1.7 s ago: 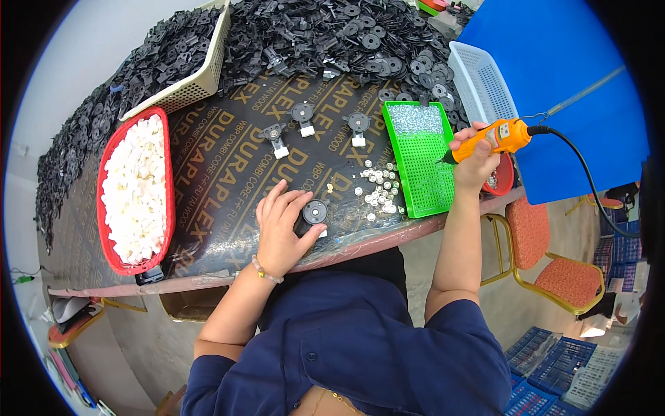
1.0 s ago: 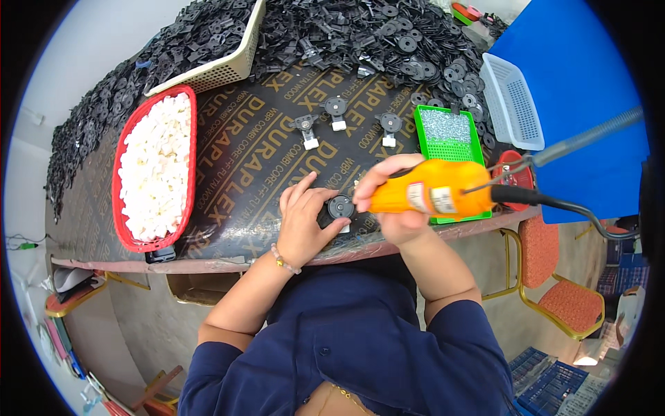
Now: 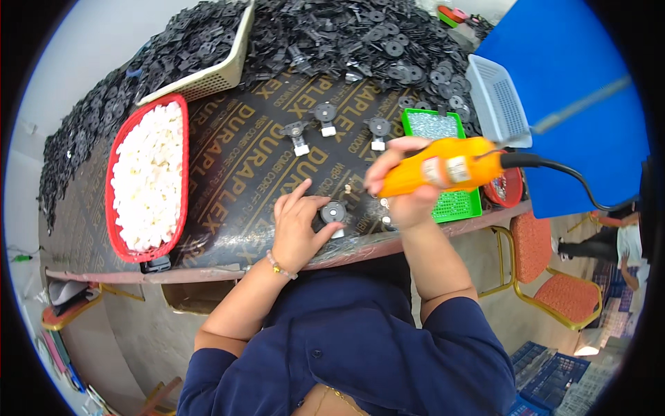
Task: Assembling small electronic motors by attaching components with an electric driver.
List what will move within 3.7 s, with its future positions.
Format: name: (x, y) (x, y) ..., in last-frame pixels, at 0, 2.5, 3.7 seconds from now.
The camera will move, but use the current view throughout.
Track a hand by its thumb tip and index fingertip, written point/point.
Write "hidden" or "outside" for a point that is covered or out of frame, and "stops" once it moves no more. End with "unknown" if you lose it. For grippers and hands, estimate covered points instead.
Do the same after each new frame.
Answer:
orange electric screwdriver: (442, 167) (412, 203) (513, 163)
black motor assembly with white connector: (334, 215) (336, 212) (241, 223)
left hand: (339, 226)/(329, 203) (339, 227)/(333, 199) (247, 236)/(238, 213)
right hand: (435, 195)/(393, 142) (402, 241)/(366, 184) (516, 175)/(500, 143)

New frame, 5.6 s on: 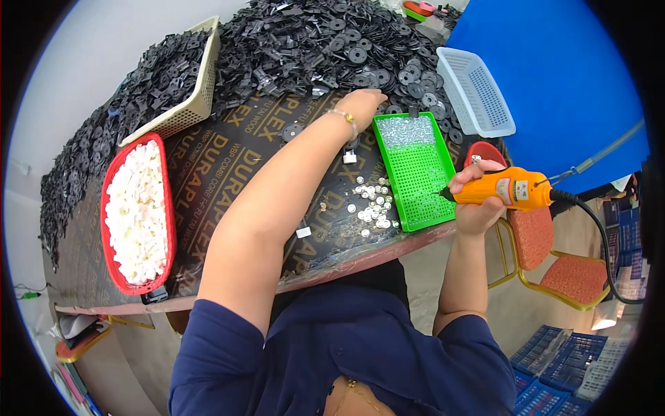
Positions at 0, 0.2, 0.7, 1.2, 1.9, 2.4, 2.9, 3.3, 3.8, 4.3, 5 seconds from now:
orange electric screwdriver: (501, 189) (514, 203) (514, 202) (510, 202) (443, 187) (402, 171) (361, 166) (362, 166) (351, 170) (370, 182) (357, 169)
black motor assembly with white connector: (300, 226) (300, 226) (300, 226) (300, 226) (287, 218) (284, 217) (287, 219) (287, 217) (287, 216) (281, 219) (286, 217)
round black cover disc: hidden hidden (381, 102) (302, 186) (304, 209) stops
left hand: (377, 109)/(386, 100) (375, 112)/(386, 110) (371, 109)/(375, 106) (305, 177)/(305, 171) (300, 203)/(291, 188) (309, 222)/(300, 195) (313, 226)/(304, 200) (311, 224)/(301, 199) (312, 223)/(303, 199) (311, 216)/(308, 196) (314, 224)/(303, 197)
right hand: (504, 209)/(486, 162) (516, 222)/(497, 172) (518, 220)/(499, 171) (518, 225)/(493, 169) (453, 215)/(411, 158) (409, 197)/(369, 148) (352, 197)/(322, 152) (358, 196)/(324, 150) (338, 200)/(314, 157) (378, 214)/(331, 161) (352, 198)/(324, 155)

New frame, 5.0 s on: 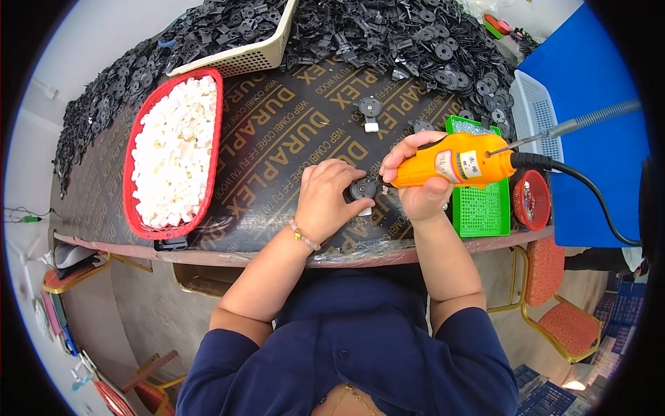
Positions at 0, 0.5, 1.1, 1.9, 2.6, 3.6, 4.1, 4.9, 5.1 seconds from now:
orange electric screwdriver: (449, 162) (438, 155) (536, 187) (503, 197) (443, 172) (475, 192) (445, 172) (476, 190) (482, 191)
black motor assembly with white connector: (363, 192) (365, 193) (377, 197) stops
round black cover disc: (363, 189) (366, 190) (379, 194) stops
left hand: (368, 205)/(362, 175) (370, 205)/(364, 178) (382, 212)/(376, 177) (379, 211)/(374, 180) (379, 211)/(376, 180) (374, 199)/(371, 187) (379, 210)/(375, 182) (374, 196)/(374, 189) (374, 194)/(374, 186)
right hand: (446, 191)/(411, 138) (416, 186)/(395, 143) (534, 190)/(523, 166) (499, 229)/(463, 161) (429, 200)/(401, 149) (484, 227)/(437, 157) (435, 200)/(405, 150) (490, 226)/(440, 155) (499, 232)/(449, 156)

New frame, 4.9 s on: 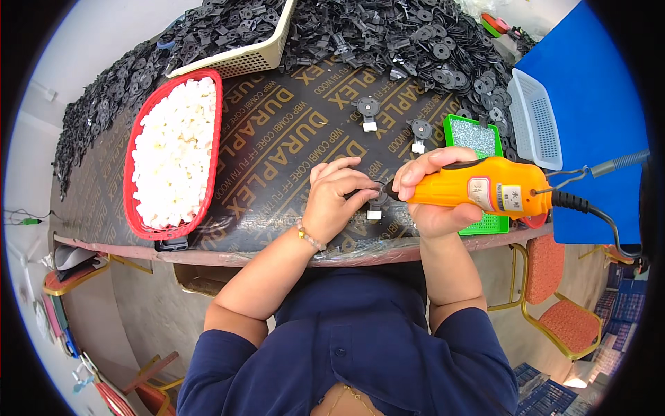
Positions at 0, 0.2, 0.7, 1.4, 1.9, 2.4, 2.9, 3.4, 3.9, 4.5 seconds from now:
orange electric screwdriver: (473, 187) (479, 188) (479, 187) (457, 168) (444, 166) (542, 191) (538, 195) (552, 222) (463, 197) (449, 187)
black motor assembly with white connector: (374, 199) (374, 198) (374, 198) (375, 195) (377, 197) (437, 229) (437, 229) (437, 229) (376, 197) (375, 200)
round black cover disc: (375, 193) (375, 193) (375, 193) (375, 192) (377, 194) (438, 224) (438, 224) (438, 224) (375, 194) (374, 196)
left hand: (372, 195)/(372, 188) (372, 193)/(372, 185) (372, 196)/(374, 187) (377, 211)/(372, 180) (380, 208)/(374, 182) outside (263, 370)/outside (362, 339)/(455, 277) (375, 210)/(377, 177) (374, 210)/(378, 181)
right hand: (487, 223)/(436, 153) (497, 228)/(446, 154) (496, 231)/(445, 152) (456, 195)/(417, 145) (431, 196)/(404, 146) (541, 196)/(530, 169) (540, 202)/(527, 174) (554, 237)/(543, 185) (457, 229)/(424, 165) (439, 218)/(408, 169)

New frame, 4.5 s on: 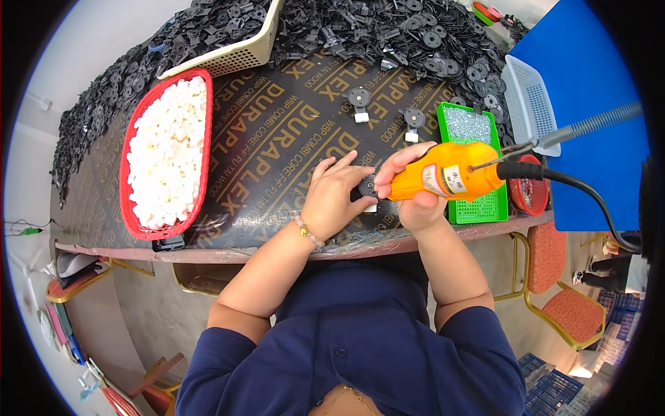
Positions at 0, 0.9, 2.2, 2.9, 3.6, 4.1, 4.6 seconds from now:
orange electric screwdriver: (443, 174) (546, 181) (530, 191) (443, 163) (528, 176) (528, 183) (501, 188)
black motor assembly with white connector: (369, 190) (309, 162) stops
black motor assembly with white connector: (359, 100) (359, 101) (370, 191) stops
round black cover disc: (369, 187) hidden (304, 158) stops
left hand: (369, 201)/(372, 172) (366, 106)/(361, 91) (374, 204)/(370, 174) stops
right hand: (432, 205)/(400, 157) (553, 198)/(531, 148) (537, 217)/(504, 152) (423, 193)/(401, 151) (525, 183)/(512, 155) (525, 192)/(514, 161) (500, 215)/(462, 152)

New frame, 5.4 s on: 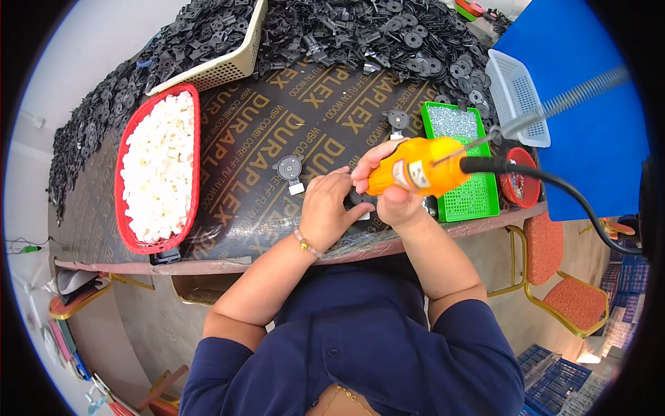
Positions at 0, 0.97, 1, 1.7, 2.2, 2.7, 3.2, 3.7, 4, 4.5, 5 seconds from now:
orange electric screwdriver: (418, 168) (516, 179) (517, 180) (436, 187) (465, 160) (541, 190) (522, 177) (520, 173) (521, 194) (435, 164) (466, 166)
black motor assembly with white connector: (359, 199) (366, 195) (365, 195) (362, 196) (350, 191) (307, 172) stops
black motor assembly with white connector: (398, 122) (398, 122) (398, 122) (398, 122) (398, 122) (397, 123) (362, 178) (354, 199) stops
left hand: (366, 211)/(357, 184) (369, 210)/(363, 178) (369, 210)/(363, 178) (367, 207)/(363, 181) (354, 201)/(347, 173) (395, 132)/(395, 112) (365, 185)/(364, 169) (356, 208)/(349, 178) (359, 210)/(352, 186) stops
right hand: (398, 196)/(374, 152) (515, 189)/(502, 156) (516, 190)/(503, 157) (425, 219)/(395, 166) (471, 185)/(425, 139) (550, 210)/(527, 162) (518, 187)/(505, 155) (519, 182)/(504, 153) (529, 224)/(499, 157) (422, 195)/(391, 148) (461, 190)/(422, 141)

